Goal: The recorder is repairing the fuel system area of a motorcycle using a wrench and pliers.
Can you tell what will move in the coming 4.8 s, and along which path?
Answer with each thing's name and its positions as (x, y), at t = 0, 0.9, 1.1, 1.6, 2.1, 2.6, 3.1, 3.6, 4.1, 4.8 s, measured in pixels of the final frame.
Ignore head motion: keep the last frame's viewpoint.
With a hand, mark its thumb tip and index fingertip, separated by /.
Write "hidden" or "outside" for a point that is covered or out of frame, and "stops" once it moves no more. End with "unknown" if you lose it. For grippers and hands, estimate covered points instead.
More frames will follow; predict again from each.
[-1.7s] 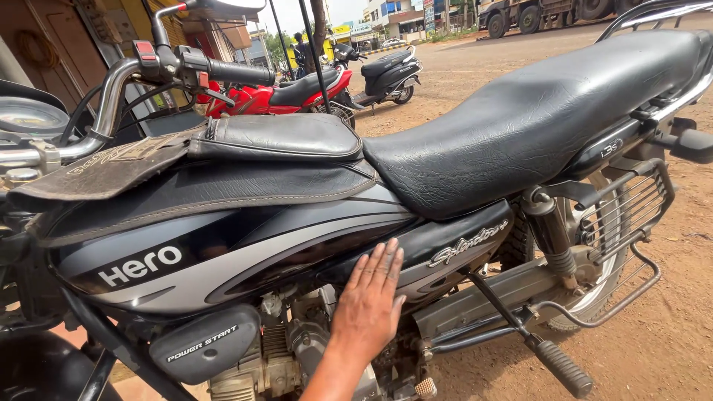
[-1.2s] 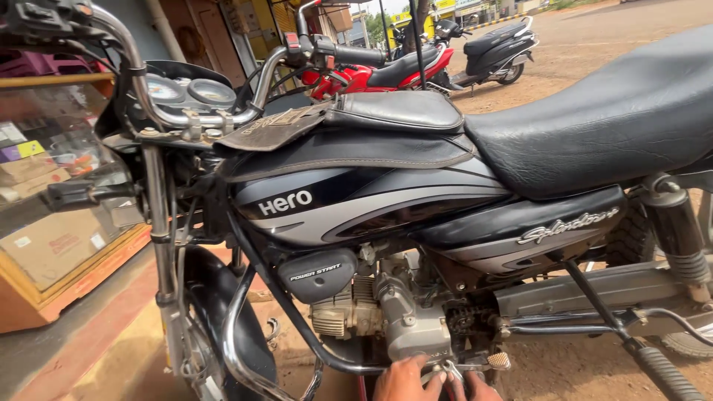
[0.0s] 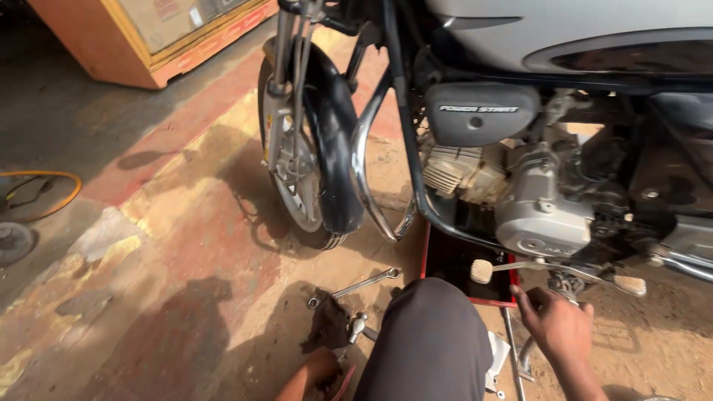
left hand: (344, 363)/(344, 372) (346, 272)/(346, 264) (369, 148)/(346, 125) (392, 136)/(374, 102) (395, 137)/(372, 99) (397, 143)/(370, 105) (389, 143)/(371, 104) (389, 144)/(370, 101) (390, 145)/(368, 107) (395, 144)/(367, 108)
right hand: (513, 292)/(529, 305) (552, 258)/(557, 248) (605, 161)/(628, 122) (596, 131)/(578, 135) (583, 132)/(580, 136) (585, 135)/(591, 119) (598, 116)/(575, 135) (600, 123)/(575, 144) (600, 129)/(579, 152) (594, 129)/(571, 150)

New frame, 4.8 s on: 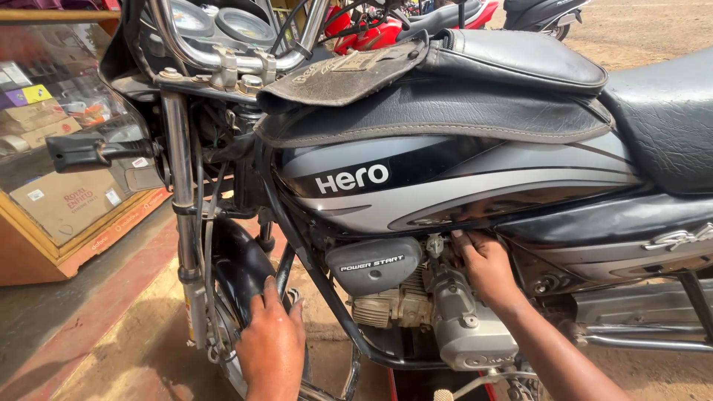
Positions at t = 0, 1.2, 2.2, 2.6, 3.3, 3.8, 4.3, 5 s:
black rubber fuel hose: hidden (440, 255) (454, 257) (456, 256) (457, 257) (452, 257) stops
left hand: (303, 305)/(267, 282) (431, 274)/(417, 277) (445, 244)/(450, 264) (446, 244)/(451, 263) (444, 242)/(446, 267) (425, 242)/(436, 253) (437, 265)/(432, 264) (437, 267)/(428, 266)
right hand: (457, 232)/(451, 250) (454, 278)/(447, 266) stops

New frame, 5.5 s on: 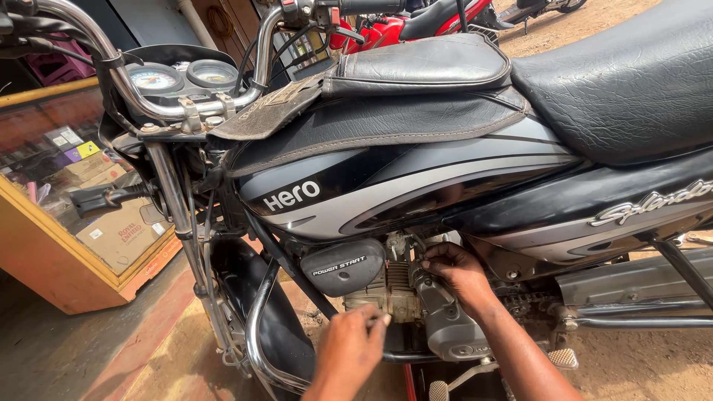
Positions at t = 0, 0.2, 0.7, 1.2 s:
left hand: (384, 318)/(382, 318) (257, 240)/(253, 236) unknown
right hand: (427, 264)/(427, 257) (424, 263)/(424, 256) (430, 253)/(431, 243) (419, 249)/(421, 237)

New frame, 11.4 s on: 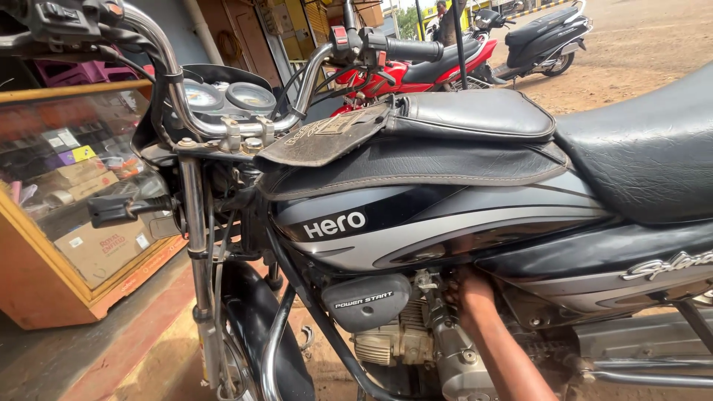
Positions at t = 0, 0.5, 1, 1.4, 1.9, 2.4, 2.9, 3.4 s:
right hand: (458, 262)/(455, 274) (449, 290)/(441, 294) (454, 307)/(450, 298) (455, 301)/(452, 291) (453, 299)/(449, 289) (449, 307)/(447, 305) (454, 302)/(450, 303) (451, 300)/(448, 300)

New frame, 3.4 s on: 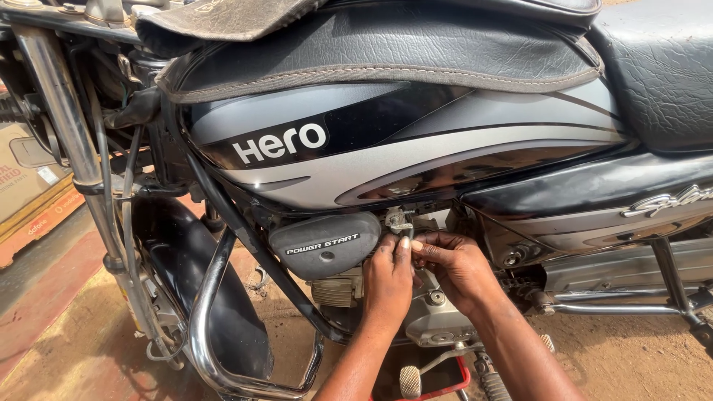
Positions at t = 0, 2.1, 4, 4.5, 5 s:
red-handled pliers: hidden outside hidden hidden (501, 360)
black rubber fuel hose: (410, 234) hidden (442, 230) hidden hidden

